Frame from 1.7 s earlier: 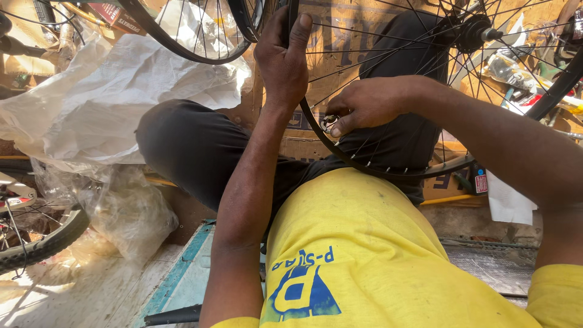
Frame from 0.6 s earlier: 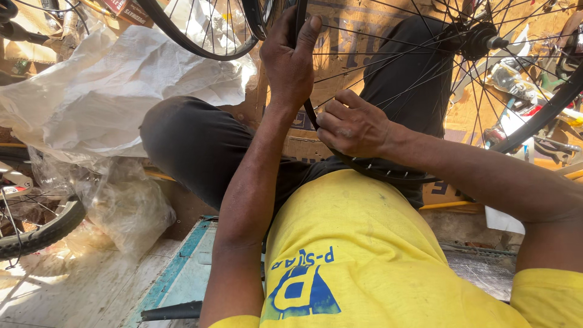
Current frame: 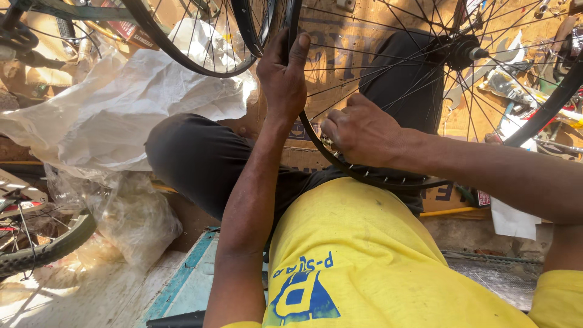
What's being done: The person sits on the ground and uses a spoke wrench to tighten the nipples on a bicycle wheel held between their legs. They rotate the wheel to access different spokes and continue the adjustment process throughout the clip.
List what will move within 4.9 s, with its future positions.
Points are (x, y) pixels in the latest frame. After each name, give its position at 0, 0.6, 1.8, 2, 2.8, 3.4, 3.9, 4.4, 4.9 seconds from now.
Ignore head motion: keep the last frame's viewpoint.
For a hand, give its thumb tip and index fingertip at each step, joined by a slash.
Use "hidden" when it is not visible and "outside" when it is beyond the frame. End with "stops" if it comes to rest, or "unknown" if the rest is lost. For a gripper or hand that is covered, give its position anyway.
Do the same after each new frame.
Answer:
small metal spoke wrench: (326, 138) (331, 136) (325, 134) (324, 134) (318, 119) stops
left hand: (303, 42)/(304, 35) (302, 41)/(301, 32) (293, 32)/(305, 37) (298, 39)/(300, 34) (300, 35)/(299, 37) (304, 37)/(300, 33) (305, 37)/(302, 29) (304, 40)/(302, 34) (296, 30)/(307, 37)
right hand: (339, 140)/(336, 128) (337, 147)/(325, 124) (333, 135)/(327, 125) (332, 136)/(327, 129) (318, 132)/(316, 118) (317, 133)/(316, 114) (320, 128)/(309, 111) (315, 131)/(320, 124) (322, 112)/(322, 106)

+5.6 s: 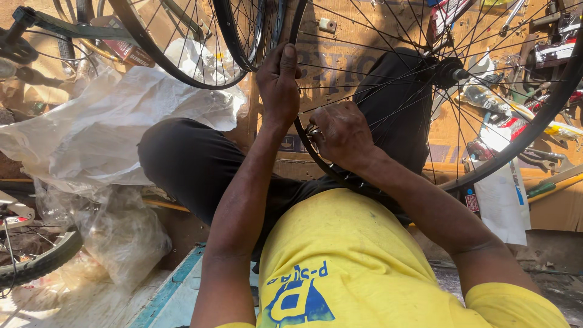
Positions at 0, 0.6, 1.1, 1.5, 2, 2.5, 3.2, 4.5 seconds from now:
black spoked bicycle wheel: (439, 67) (437, 60) (428, 55) (430, 57) (429, 56) (428, 59) (429, 53) (429, 58)
small metal spoke wrench: (312, 132) (311, 127) (309, 122) (304, 122) (305, 123) (309, 122) (315, 121) (307, 115)
right hand: (312, 132)/(315, 119) (309, 125)/(314, 125) (315, 134)/(304, 115) (312, 116)/(310, 112) (310, 137)/(293, 114) (304, 124)/(308, 121) (319, 125)/(318, 117) (309, 125)/(300, 105)

